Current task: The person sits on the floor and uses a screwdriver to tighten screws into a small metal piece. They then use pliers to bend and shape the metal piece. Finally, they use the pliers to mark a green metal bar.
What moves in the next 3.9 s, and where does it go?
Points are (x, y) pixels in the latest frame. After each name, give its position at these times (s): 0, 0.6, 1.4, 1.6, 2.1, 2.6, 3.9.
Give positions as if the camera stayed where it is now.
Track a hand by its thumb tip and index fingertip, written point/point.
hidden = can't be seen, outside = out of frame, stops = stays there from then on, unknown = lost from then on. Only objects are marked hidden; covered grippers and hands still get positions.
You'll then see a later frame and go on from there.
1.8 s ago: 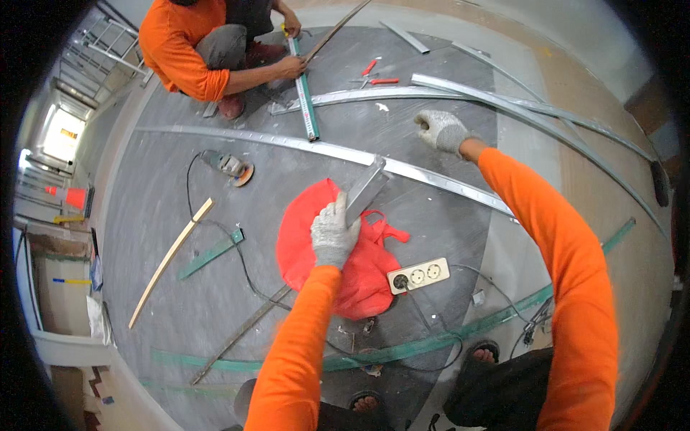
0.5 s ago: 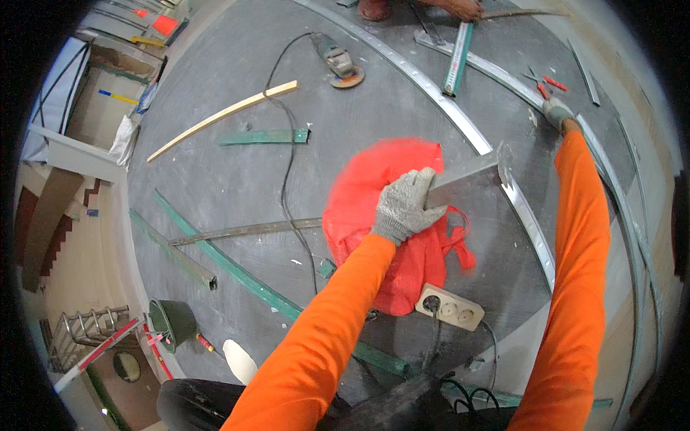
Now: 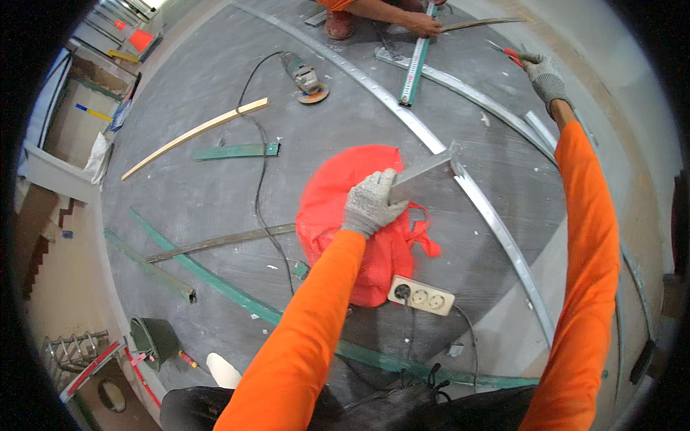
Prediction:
short silver metal channel piece: (423, 175) (360, 114) hidden hidden (87, 339) (125, 359) (138, 368)
red-handled snips (pliers): (512, 54) (588, 67) hidden hidden (252, 355) (273, 374) (332, 388)
left hand: (404, 200)/(391, 173) (368, 164)/(356, 157) unknown
right hand: (522, 59)/(519, 55) (650, 105)/(623, 74) unknown

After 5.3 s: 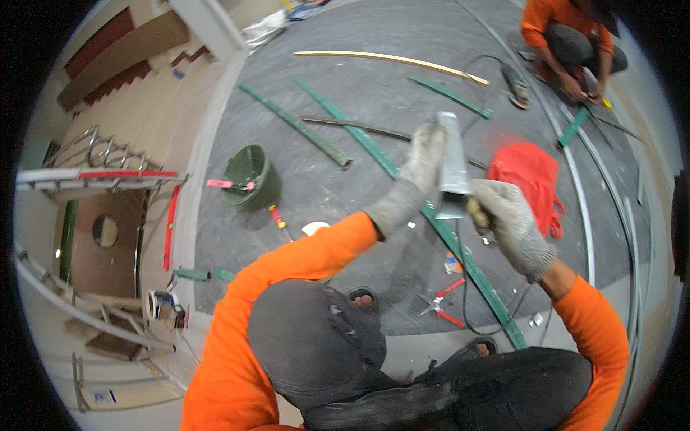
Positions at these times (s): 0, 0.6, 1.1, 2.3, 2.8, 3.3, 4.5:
short silver metal channel piece: (452, 167) (433, 241) (284, 208) (439, 224) (386, 230) (395, 236) (392, 238)
red and yellow screwdriver: (279, 221) (279, 221) (288, 232) (478, 212) (498, 189) (477, 227) (471, 252)
left hand: (440, 139)/(443, 135) (452, 207)/(444, 184) (290, 213)/(275, 202) (443, 243)/(451, 195) (356, 153)/(395, 156) (362, 166)/(415, 169) (385, 205)/(417, 195)
right hand: (476, 181)/(474, 214) (469, 207)/(471, 228) (479, 246)/(481, 253) (461, 212)/(461, 217) (519, 214)/(507, 204) (478, 253)/(475, 243) (478, 258)/(480, 263)

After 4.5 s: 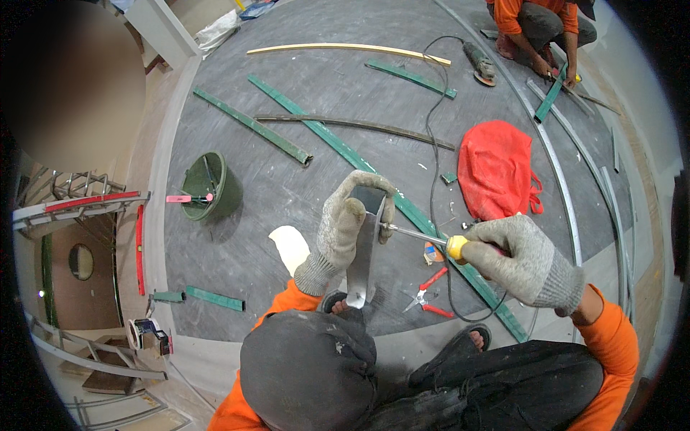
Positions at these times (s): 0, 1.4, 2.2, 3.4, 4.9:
left hand: (350, 206)/(386, 188) (337, 187)/(382, 192) (338, 191)/(379, 189) (334, 201)/(375, 193) (320, 196)/(372, 190)
right hand: (465, 254)/(467, 257) (461, 259)/(463, 231) (465, 265)/(467, 245) (464, 257)/(475, 239) (456, 272)/(467, 253)

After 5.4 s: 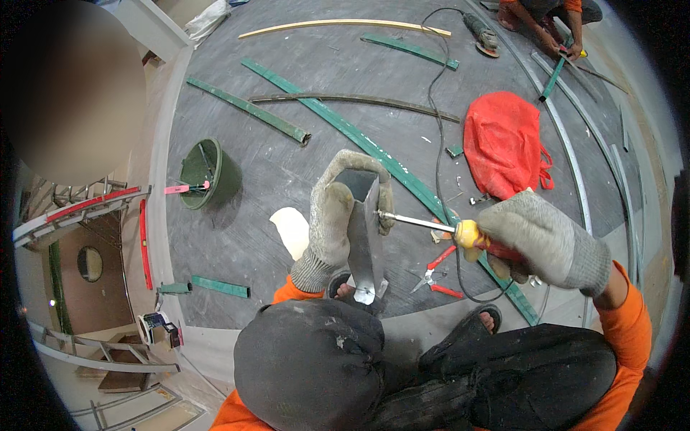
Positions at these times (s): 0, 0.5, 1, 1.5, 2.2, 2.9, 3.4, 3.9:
red and yellow screwdriver: (467, 234) (459, 225) (460, 223) (458, 218) (462, 218) (466, 218) (463, 227) (462, 223)
left hand: (326, 191)/(376, 171) (336, 179)/(373, 164) (326, 176)/(375, 169) (327, 168)/(371, 162) (330, 170)/(376, 165) (336, 168)/(382, 168) (330, 181)/(376, 171) (313, 163)/(373, 160)
right hand: (481, 251)/(473, 218) (477, 243)/(480, 204) (481, 233)/(476, 232) (477, 239)/(480, 213) (480, 245)/(477, 213) (482, 228)/(487, 219) (476, 246)/(474, 219) (479, 248)/(484, 211)

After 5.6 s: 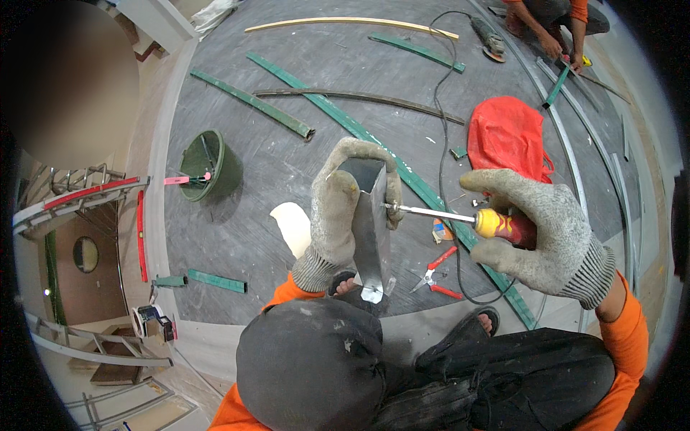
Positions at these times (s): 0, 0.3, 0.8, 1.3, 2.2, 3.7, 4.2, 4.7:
short silver metal channel piece: (369, 226) (366, 226) (367, 223) (366, 220) (363, 219) (332, 191) (383, 199) (396, 197)
red and yellow screwdriver: (486, 223) (485, 221) (486, 218) (485, 214) (489, 197) hidden hidden (288, 202)
left hand: (327, 175)/(384, 161) (323, 176)/(380, 159) (316, 169)/(376, 156) (325, 175)/(377, 153) (327, 174)/(374, 151) (271, 140)/(301, 143) (375, 147)/(354, 121) (388, 218)/(383, 188)
right hand: (491, 231)/(481, 187) (499, 220)/(479, 171) (497, 220)/(482, 165) (493, 214)/(478, 162) (487, 215)/(480, 183) (379, 201)/(378, 194) (393, 218)/(396, 199) (431, 248)/(431, 222)

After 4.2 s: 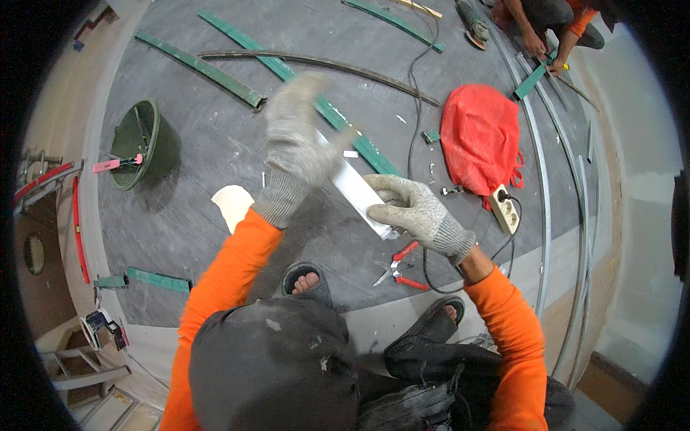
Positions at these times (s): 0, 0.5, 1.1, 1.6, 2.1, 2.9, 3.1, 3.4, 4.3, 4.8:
short silver metal channel piece: (354, 189) (367, 185) (319, 155) (325, 148) (321, 166) (333, 178) stops
red-handled snips (pliers): (400, 269) (400, 269) (395, 268) (418, 190) (391, 182) (386, 196) stops
left hand: (352, 127)/(328, 91) (357, 210)/(350, 173) (304, 128)/(330, 143) (330, 155)/(326, 132) (329, 188)/(313, 142) (327, 201)/(314, 148) (329, 203)/(315, 151) (330, 204)/(315, 153) (336, 205)/(317, 155) (337, 206)/(314, 159)
right hand: (370, 213)/(367, 188) (400, 240)/(399, 210) (402, 276)/(393, 253) (436, 184)/(397, 171) (384, 204)/(384, 159) (384, 214)/(377, 167) (385, 214)/(378, 167) (381, 210)/(381, 176) (373, 206)/(383, 187) (376, 210)/(384, 187)

